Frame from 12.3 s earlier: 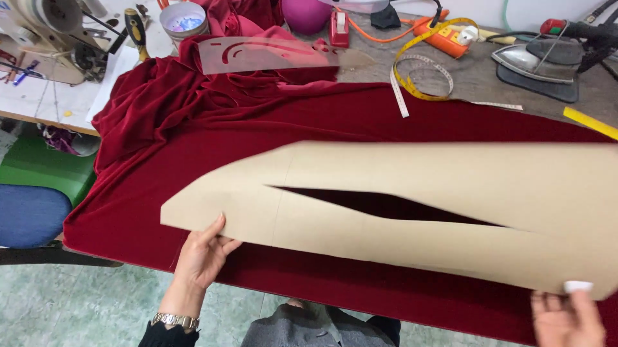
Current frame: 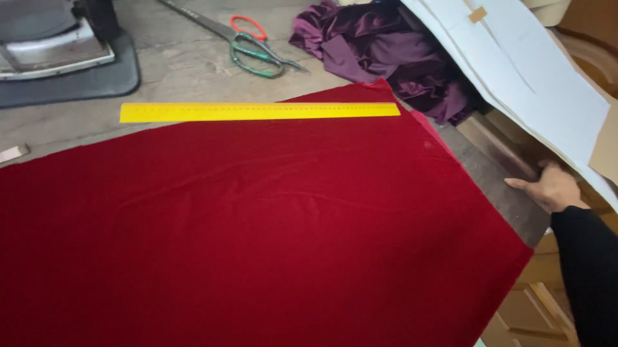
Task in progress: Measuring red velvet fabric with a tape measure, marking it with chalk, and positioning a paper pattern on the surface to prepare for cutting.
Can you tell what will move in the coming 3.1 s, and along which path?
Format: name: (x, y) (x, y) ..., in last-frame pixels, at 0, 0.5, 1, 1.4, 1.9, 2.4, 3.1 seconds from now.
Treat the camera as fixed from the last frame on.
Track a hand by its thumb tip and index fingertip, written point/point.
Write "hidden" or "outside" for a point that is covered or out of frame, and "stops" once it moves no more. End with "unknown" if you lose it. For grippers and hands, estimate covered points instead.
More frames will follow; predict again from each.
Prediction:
dark wooden block weight: (502, 152) (497, 166) outside hidden outside outside outside
right hand: (505, 180)/(545, 166) (504, 193)/(541, 192) outside unknown

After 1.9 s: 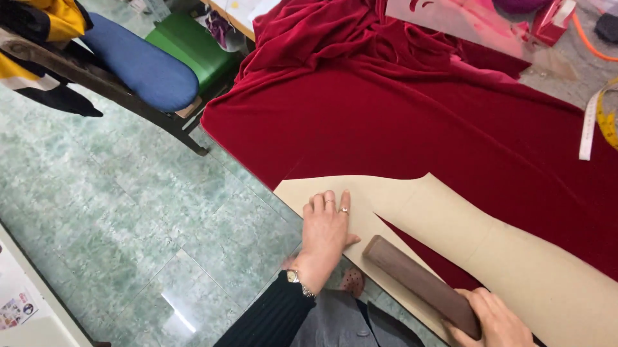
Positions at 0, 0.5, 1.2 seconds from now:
dark wooden block weight: (425, 287) (430, 292) (437, 291)
left hand: (358, 238)/(344, 189) (302, 187)/(306, 171) (302, 185)/(297, 179)

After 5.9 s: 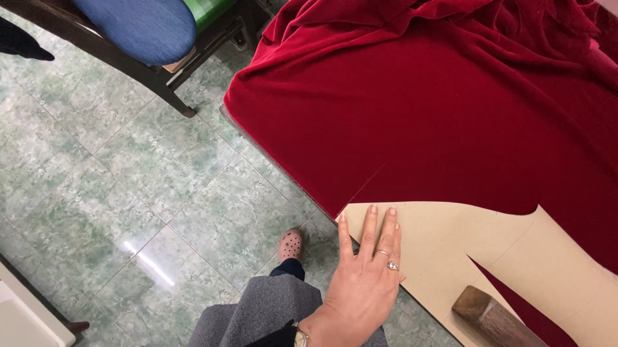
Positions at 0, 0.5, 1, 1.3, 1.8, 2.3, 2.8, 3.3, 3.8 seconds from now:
beige paper pattern: (541, 284) (542, 285) (547, 288) (578, 320) (578, 320) (578, 320) (578, 320) (557, 304) outside
dark wooden block weight: hidden hidden hidden outside (516, 342) (520, 344) outside stops
left hand: (403, 274)/(399, 224) (402, 272)/(394, 220) (402, 266)/(401, 220) (392, 260)/(407, 225) (400, 270)/(401, 228) (398, 269)/(402, 240) (407, 263)/(391, 238) unknown

